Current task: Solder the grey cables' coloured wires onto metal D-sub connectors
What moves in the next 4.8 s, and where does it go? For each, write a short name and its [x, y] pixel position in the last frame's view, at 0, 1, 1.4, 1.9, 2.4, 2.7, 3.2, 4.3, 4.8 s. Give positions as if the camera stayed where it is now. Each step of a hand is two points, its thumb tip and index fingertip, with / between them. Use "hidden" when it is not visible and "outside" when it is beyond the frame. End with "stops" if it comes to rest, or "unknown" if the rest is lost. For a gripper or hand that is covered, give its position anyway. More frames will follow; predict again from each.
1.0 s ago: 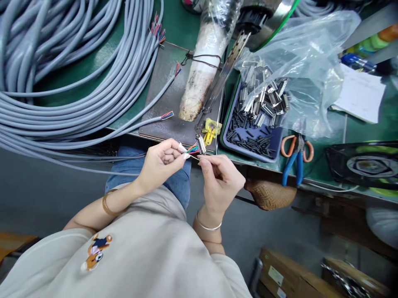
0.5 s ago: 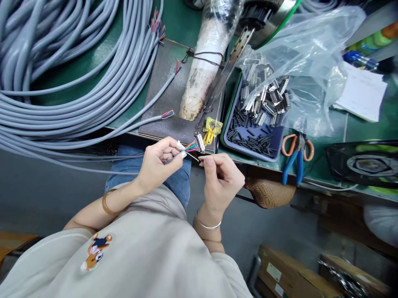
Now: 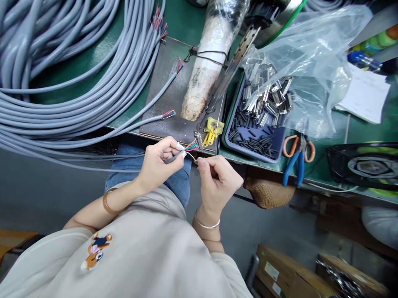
grey multicore cable: [184, 150] [177, 158] [179, 148] [180, 139] [177, 135] [177, 135] [178, 135] [178, 139] [178, 140]
metal D-sub connector: [199, 141] [200, 149] [195, 143] [197, 133] [202, 129] [202, 128] [202, 126] [200, 128] [197, 131]
thin silver solder wire: [218, 121] [223, 117] [225, 140] [221, 111] stops
left hand: [186, 156]/[181, 154] [191, 161]/[192, 159] [194, 152]/[179, 150] [196, 141]/[183, 142] [193, 133]/[186, 136] [192, 134]/[187, 136] [192, 133]/[188, 134] [191, 136]/[187, 138] [190, 138]/[189, 134]
right hand: [198, 157]/[195, 165] [203, 152]/[199, 141] [243, 161]/[250, 151] [202, 147]/[203, 152] [204, 139]/[207, 143] [203, 138]/[205, 142] [202, 134]/[202, 135] [200, 138]/[201, 141] [204, 141]/[204, 141]

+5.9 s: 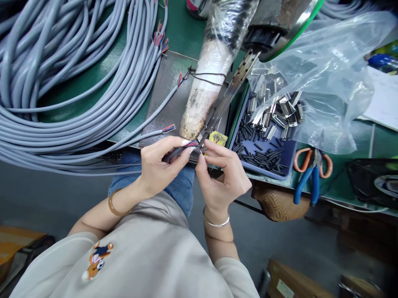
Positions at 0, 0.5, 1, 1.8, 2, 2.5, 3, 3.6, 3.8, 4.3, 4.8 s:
grey multicore cable: [176, 151] [181, 177] [115, 185] [115, 185] [115, 185] hidden hidden hidden hidden hidden hidden
grey multicore cable: [155, 132] [155, 132] [157, 134] [160, 240] [178, 250] [182, 170] [181, 167] [175, 164] [174, 164] [176, 172] [178, 172]
metal D-sub connector: [201, 145] [202, 168] hidden hidden hidden hidden hidden hidden hidden hidden hidden
thin silver solder wire: [218, 127] [227, 137] [254, 173] [250, 179] [257, 180] [233, 132] [227, 133] [223, 130] [222, 129] [225, 127] [225, 130]
left hand: [192, 149]/[191, 148] [195, 175]/[196, 175] [163, 143]/[166, 139] [167, 252]/[161, 250] [197, 255]/[189, 259] [209, 182]/[190, 176] [205, 182]/[188, 171] [189, 168]/[191, 154] [189, 169]/[190, 155] [187, 175]/[186, 155] [188, 176]/[186, 170]
right hand: [199, 156]/[200, 160] [228, 161]/[235, 164] [270, 264]/[238, 228] [267, 240]/[247, 208] [278, 237]/[252, 207] [200, 169]/[195, 169] [198, 167]/[194, 171] [185, 174]/[182, 181] [183, 176]/[179, 182] [193, 167]/[190, 165] [186, 170]/[187, 175]

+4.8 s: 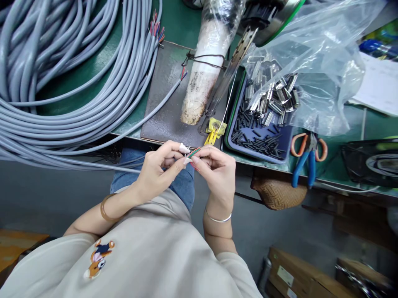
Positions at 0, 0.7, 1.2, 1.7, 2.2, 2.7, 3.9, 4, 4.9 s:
grey multicore cable: [180, 159] [179, 163] [180, 163] [180, 163] [179, 163] [178, 164] [172, 164] [160, 166] [171, 158]
thin silver solder wire: [225, 114] [225, 115] [225, 113] [225, 113] [223, 112] [225, 114] [221, 131] [226, 132] [225, 126]
left hand: [191, 162]/[188, 156] [196, 165]/[190, 164] [195, 162]/[193, 162] [201, 169]/[192, 166] [200, 167]/[193, 164] [199, 166]/[193, 165] [185, 169]/[182, 171] [168, 169]/[164, 173] [187, 156]/[174, 160]
right hand: [188, 157]/[190, 162] [190, 159]/[190, 158] [196, 159]/[197, 164] [194, 156]/[194, 161] [202, 152]/[201, 152] [198, 158]/[197, 163] [217, 171]/[207, 170] [246, 181]/[235, 171] [189, 166]/[189, 167]

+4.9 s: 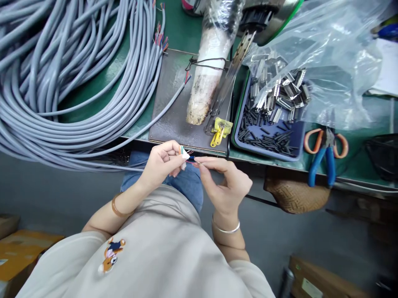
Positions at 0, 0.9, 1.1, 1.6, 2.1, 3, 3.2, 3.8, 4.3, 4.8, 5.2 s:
grey multicore cable: [178, 158] [173, 158] [165, 145] [182, 151] [184, 149] [187, 142] stops
metal D-sub connector: hidden hidden [279, 116] [261, 149] [213, 145] [214, 136] [214, 135] [213, 136] [210, 135] [212, 133] [209, 135]
thin silver solder wire: [231, 124] hidden hidden [267, 123] [235, 119] [233, 109] [233, 108] [234, 110] [233, 110] stops
left hand: [194, 156]/[182, 159] [184, 165]/[174, 168] [180, 143]/[170, 146] [201, 152]/[187, 152] [203, 148]/[190, 151] [203, 138]/[196, 144] [202, 138]/[195, 144] [203, 138]/[196, 145] [201, 138]/[196, 145] [203, 136]/[198, 144] [203, 140]/[197, 146]

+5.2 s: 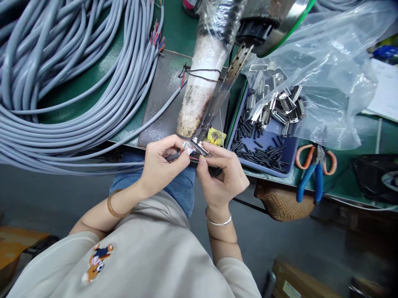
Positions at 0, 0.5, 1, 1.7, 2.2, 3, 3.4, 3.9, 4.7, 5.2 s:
grey multicore cable: [175, 155] [175, 155] [176, 152] [173, 159] [173, 159] [176, 153] [176, 154] [179, 159] [176, 167] [174, 164]
metal D-sub connector: [200, 147] [198, 146] [201, 145] [196, 151] [197, 150] [198, 144] [200, 145] [201, 149] [198, 161] [195, 164]
thin silver solder wire: [222, 124] [219, 126] [220, 124] [217, 130] [214, 128] [219, 126] [215, 127] [216, 128] [221, 133] [248, 161]
left hand: [193, 152]/[186, 158] [191, 150]/[186, 156] [193, 148]/[186, 155] [192, 157]/[185, 159] [189, 154]/[185, 160] [189, 149]/[189, 155] [189, 149]/[191, 154] [190, 158]/[191, 162] [191, 171]/[188, 166] [193, 169]/[182, 161]
right hand: [198, 156]/[201, 163] [196, 153]/[199, 160] [197, 150]/[199, 157] [206, 160]/[206, 162] [201, 164]/[202, 166] [200, 155]/[202, 160] [198, 154]/[200, 158] [200, 157]/[202, 159] [212, 159]/[213, 164] [238, 192]/[246, 185]

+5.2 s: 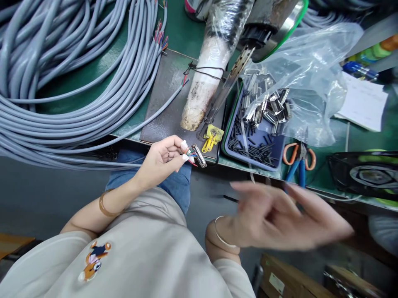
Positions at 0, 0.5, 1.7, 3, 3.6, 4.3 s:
grey multicore cable: [178, 156] [177, 156] [179, 148] [181, 144] [177, 154] [178, 156]
metal D-sub connector: [199, 156] [195, 148] [200, 140] [202, 136] [198, 143] [198, 148]
thin silver solder wire: [247, 153] [214, 129] [218, 124] [215, 121] [213, 125] [213, 126]
left hand: [196, 161]/[186, 154] [198, 157]/[188, 155] [196, 145]/[189, 147] [198, 139]/[189, 146] [192, 158]/[192, 148] [197, 160]/[187, 154]
right hand: [238, 182]/[245, 175] [199, 159]/[201, 160] [200, 152]/[202, 155] [200, 147]/[202, 148] [204, 153]/[205, 156] [201, 157]/[203, 160]

